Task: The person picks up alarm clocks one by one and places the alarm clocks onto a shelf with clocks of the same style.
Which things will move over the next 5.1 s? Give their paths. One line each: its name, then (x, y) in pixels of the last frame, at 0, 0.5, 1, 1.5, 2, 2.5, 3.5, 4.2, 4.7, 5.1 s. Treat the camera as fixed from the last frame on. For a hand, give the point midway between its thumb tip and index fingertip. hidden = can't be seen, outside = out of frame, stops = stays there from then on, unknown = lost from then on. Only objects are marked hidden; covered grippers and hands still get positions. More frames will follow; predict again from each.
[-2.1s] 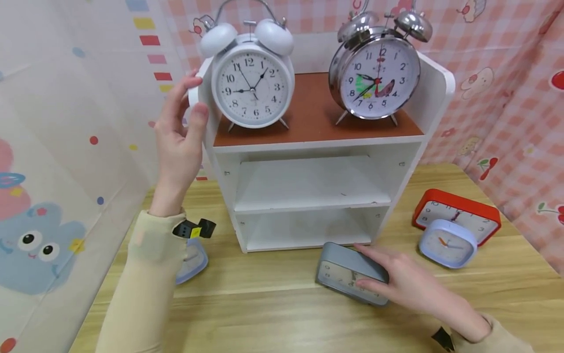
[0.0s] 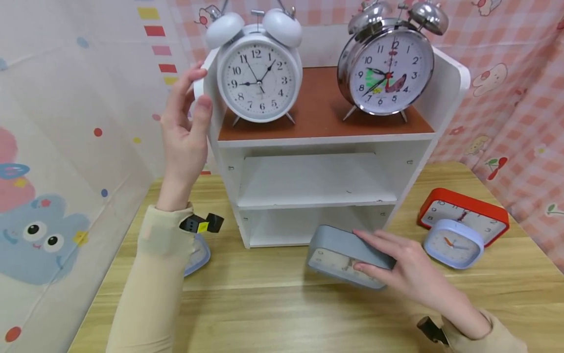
gray rectangular alarm clock: (351, 257) (349, 239) (338, 213) (320, 190) (302, 182) (293, 178) (287, 176) (289, 175) (286, 173) (282, 172)
right hand: (349, 246) (348, 229) (337, 206) (320, 184) (301, 177) (293, 174) (282, 171) (284, 170) (280, 168) (278, 167)

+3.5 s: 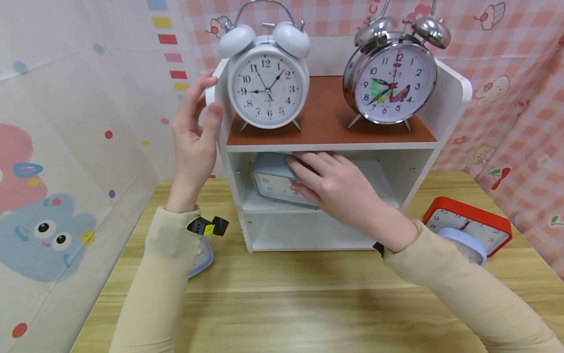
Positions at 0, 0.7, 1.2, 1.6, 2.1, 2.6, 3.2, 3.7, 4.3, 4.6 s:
gray rectangular alarm clock: (292, 180) (294, 179) (291, 178) (287, 176) (283, 176) stops

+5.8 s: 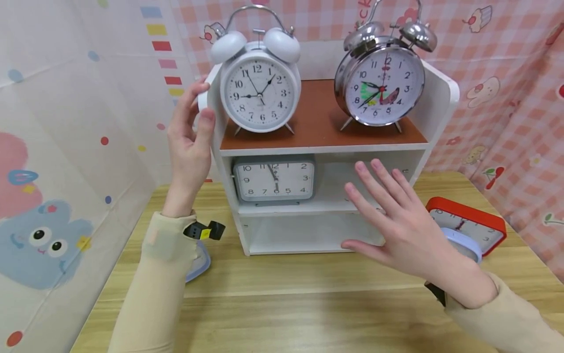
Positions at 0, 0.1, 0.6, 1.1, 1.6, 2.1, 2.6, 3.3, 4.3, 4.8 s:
right hand: (339, 214) (346, 214) (383, 208) (419, 198) (440, 188) (444, 185) (449, 193) (448, 206) (449, 212) (448, 211)

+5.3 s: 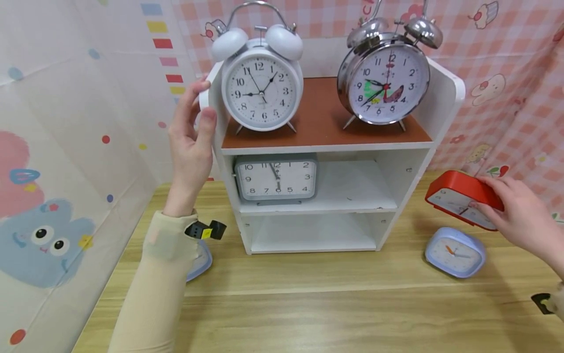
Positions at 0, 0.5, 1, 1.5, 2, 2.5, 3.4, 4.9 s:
red rectangular alarm clock: (465, 200) (469, 200) (465, 213) (443, 230) (419, 235) (395, 233) (365, 206) (352, 190)
right hand: (466, 192) (469, 189) (468, 206) (443, 226) (419, 233) (394, 228) (365, 201) (341, 187)

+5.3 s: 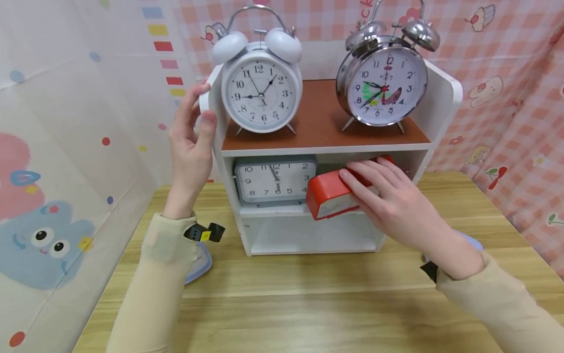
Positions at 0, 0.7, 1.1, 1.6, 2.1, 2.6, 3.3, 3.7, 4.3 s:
red rectangular alarm clock: (350, 188) (349, 186) (352, 185) (355, 183) (357, 182) (358, 180) stops
left hand: (216, 101) (217, 101) (216, 101) (216, 101) (217, 102) (216, 102) (215, 102) (229, 112) (235, 139)
right hand: (342, 186) (340, 188) (343, 184) (348, 183) (351, 180) (352, 178) (352, 173) stops

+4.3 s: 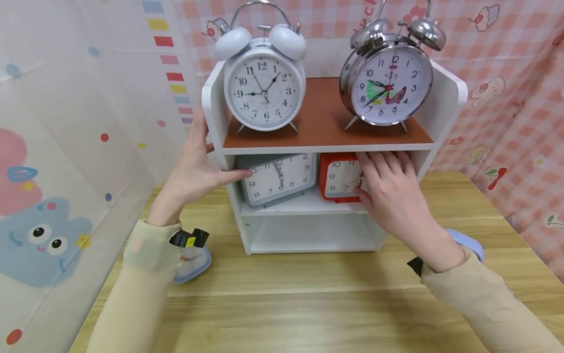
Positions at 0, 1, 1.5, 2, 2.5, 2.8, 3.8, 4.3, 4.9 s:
left hand: (237, 136) (236, 137) (237, 143) (234, 147) stops
right hand: (353, 169) (354, 169) (358, 174) (407, 194) (445, 213) (449, 227) (446, 240) (447, 238) (440, 239)

